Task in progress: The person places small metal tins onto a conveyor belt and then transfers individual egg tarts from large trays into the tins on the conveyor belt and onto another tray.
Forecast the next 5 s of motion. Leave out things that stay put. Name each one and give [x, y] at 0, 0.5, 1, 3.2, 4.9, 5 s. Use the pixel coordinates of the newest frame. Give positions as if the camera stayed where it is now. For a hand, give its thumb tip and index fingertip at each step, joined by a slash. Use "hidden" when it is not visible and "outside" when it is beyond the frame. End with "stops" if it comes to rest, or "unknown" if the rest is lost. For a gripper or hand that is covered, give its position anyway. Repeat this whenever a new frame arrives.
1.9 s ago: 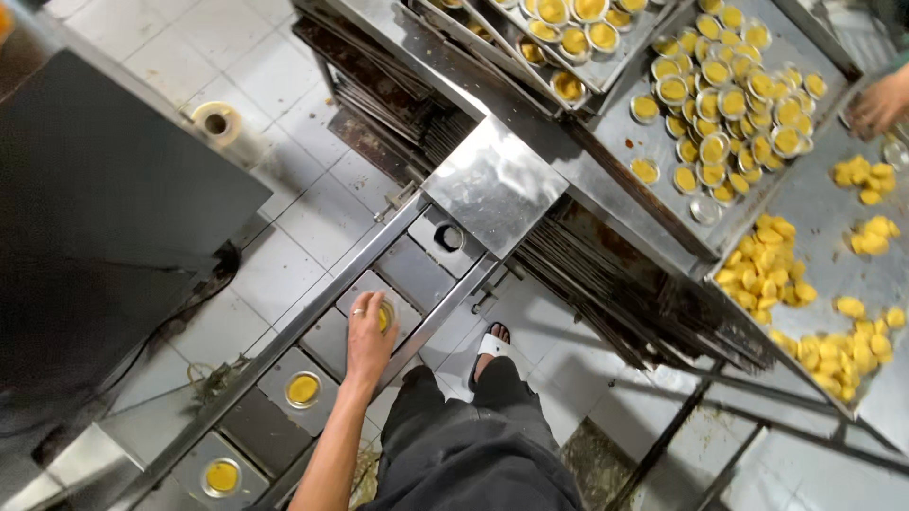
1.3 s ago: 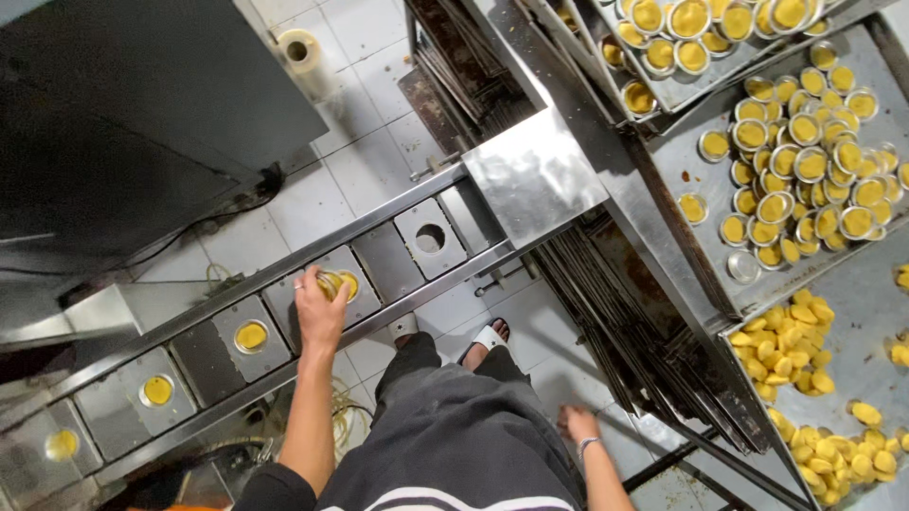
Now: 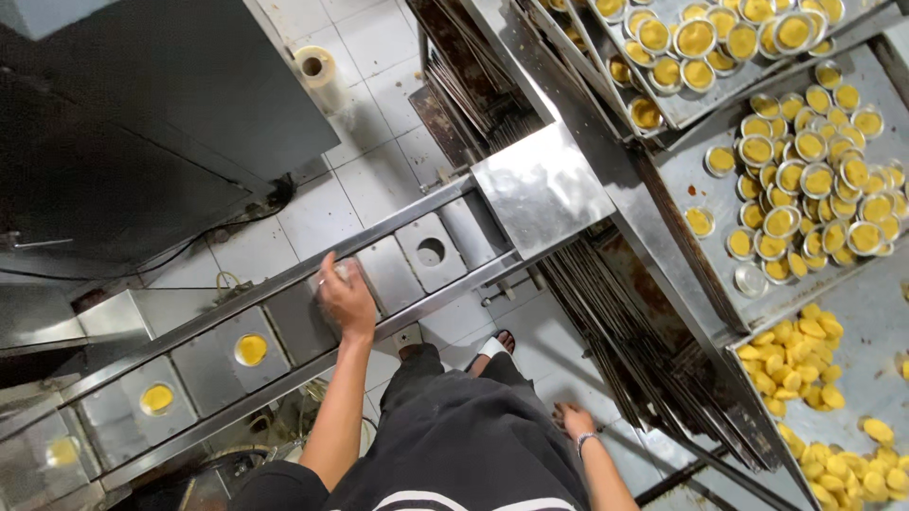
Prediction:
small stack of dough-filled tart tins: [341, 273] [399, 265] [406, 262] hidden hidden hidden
left hand: [348, 265]/[332, 259] [432, 264]/[396, 251] [404, 260]/[403, 254] [452, 138]/[502, 108] [624, 90]/[590, 47] [683, 78]/[656, 16]
right hand: [552, 399]/[548, 403] [581, 414]/[577, 421] [614, 404]/[612, 411] [482, 177]/[462, 142] outside outside

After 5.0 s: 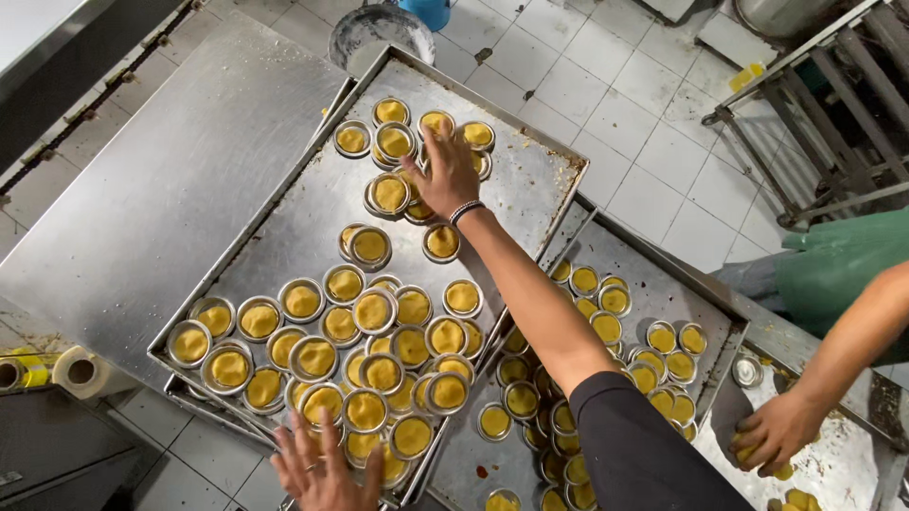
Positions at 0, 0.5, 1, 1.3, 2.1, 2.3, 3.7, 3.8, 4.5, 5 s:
stack of dough-filled tart tins: hidden [410, 152] [403, 131] [399, 119] [462, 139] [463, 133] [361, 180] [364, 185] [372, 155] [338, 141]
left hand: [388, 455]/[319, 416] [420, 416]/[366, 382] [406, 415]/[355, 393] [405, 416]/[358, 393] [389, 419]/[356, 399] [388, 420]/[357, 401] [385, 419]/[365, 402] stops
right hand: [399, 162]/[421, 124] [399, 173]/[391, 127] [430, 208]/[424, 172] [407, 151]/[388, 102] [454, 172]/[464, 137] [455, 169]/[456, 131] [389, 204]/[346, 172] [388, 200]/[363, 184] [385, 192]/[363, 152] [343, 170]/[341, 117]

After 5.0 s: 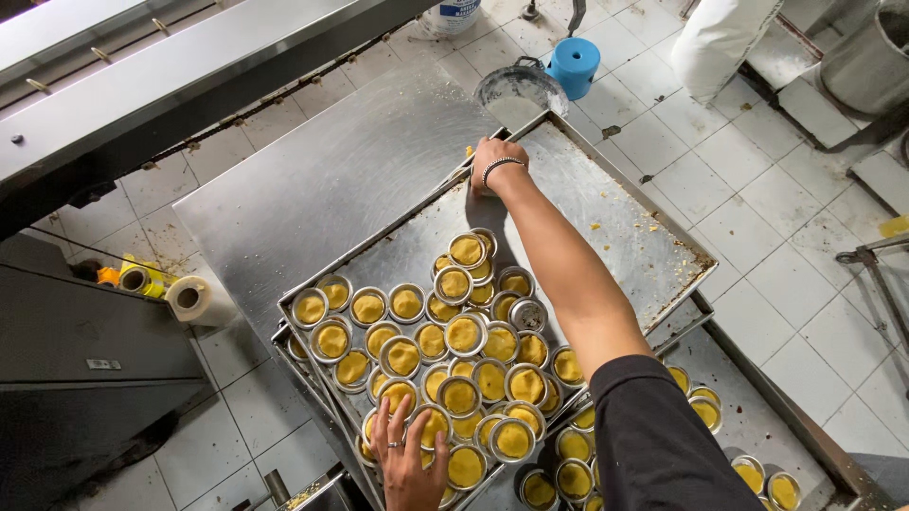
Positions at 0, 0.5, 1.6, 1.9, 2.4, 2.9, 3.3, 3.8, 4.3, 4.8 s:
stack of dough-filled tart tins: [479, 176] [591, 266] [631, 299] stops
stack of dough-filled tart tins: hidden hidden [483, 258] [475, 248] [491, 259] [482, 239] [484, 331] [471, 325] [470, 398] [476, 377]
left hand: [439, 439]/[431, 420] [476, 312]/[450, 272] [469, 290]/[494, 253] [475, 279]/[497, 246] [485, 288]/[502, 257] [484, 264]/[487, 229] [487, 373]/[494, 319] [486, 358]/[475, 317] [486, 427]/[475, 375] [465, 423]/[489, 381]
right hand: [475, 202]/[488, 157] [580, 265]/[569, 243] [655, 299]/[604, 274] [660, 301]/[606, 276] [659, 298]/[605, 275] [659, 296]/[606, 273] stops

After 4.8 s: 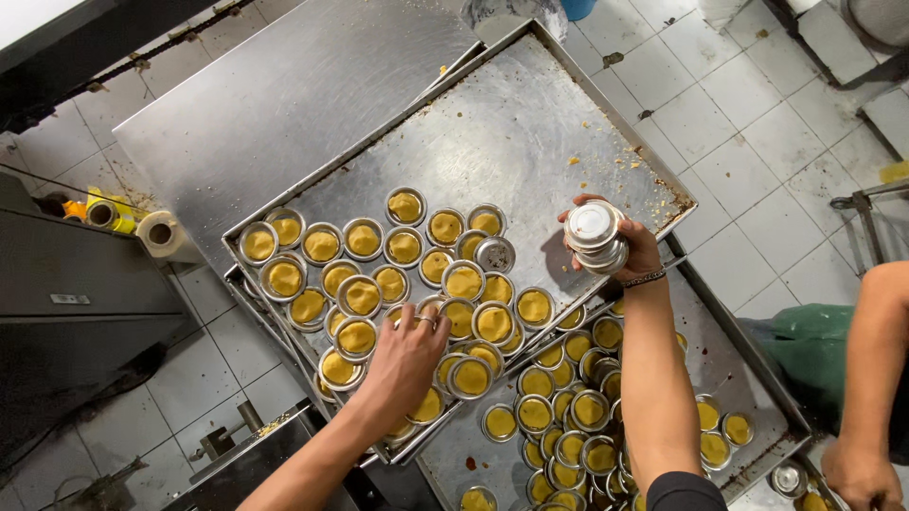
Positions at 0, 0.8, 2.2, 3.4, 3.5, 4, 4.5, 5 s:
stack of dough-filled tart tins: [596, 236] [593, 219] outside outside outside outside outside outside
stack of dough-filled tart tins: [430, 318] outside outside outside outside outside outside outside
left hand: [418, 362]/[443, 322] outside/[253, 463] outside outside outside outside outside outside
right hand: [621, 232]/[577, 209] [593, 227]/[557, 204] outside outside outside outside outside outside

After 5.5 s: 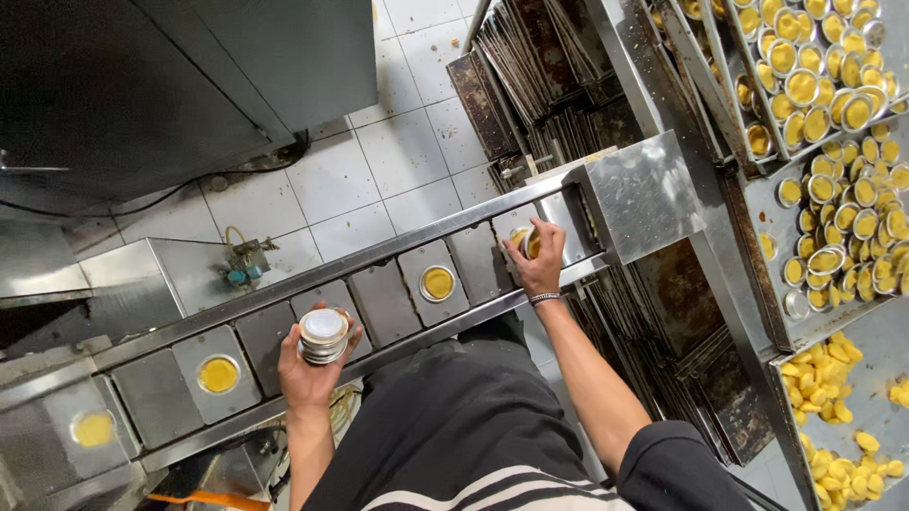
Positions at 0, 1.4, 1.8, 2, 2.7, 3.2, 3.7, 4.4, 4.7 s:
stack of dough-filled tart tins: [527, 243] [569, 248] [573, 225] [557, 231] [572, 236] [559, 230] [522, 245] hidden hidden
stack of dough-filled tart tins: [324, 335] [299, 325] [305, 326] [303, 327] [301, 330] [297, 331] [315, 315] [552, 243] [536, 251]
left hand: [295, 337]/[323, 312] [268, 323]/[293, 302] [276, 321]/[301, 302] [273, 323]/[300, 303] [269, 324]/[302, 305] [265, 328]/[295, 308] [287, 310]/[315, 292] [544, 270]/[561, 230] [525, 273]/[546, 242]
right hand: [503, 245]/[530, 222] [558, 240]/[562, 234] [542, 224]/[579, 204] [529, 229]/[558, 216] [561, 231]/[577, 215] [541, 234]/[563, 212] [505, 271]/[520, 240] [553, 438]/[559, 438] [494, 477]/[490, 487]

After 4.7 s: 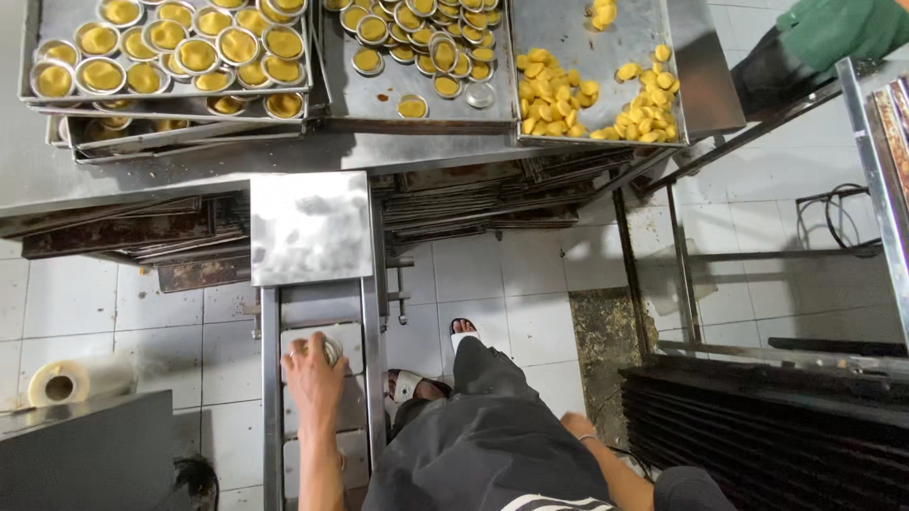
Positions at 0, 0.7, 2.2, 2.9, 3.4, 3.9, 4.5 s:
stack of dough-filled tart tins: [328, 351] [309, 350] [304, 331] [311, 386] [304, 451] [319, 372] [308, 368]
left hand: [348, 367]/[322, 338] [340, 353]/[301, 342] [353, 316]/[309, 309] [345, 357]/[316, 362] [293, 480]/[282, 451] [338, 347]/[298, 368] [320, 338]/[292, 360]
right hand: [546, 429]/[556, 431] [523, 331]/[526, 330] unknown

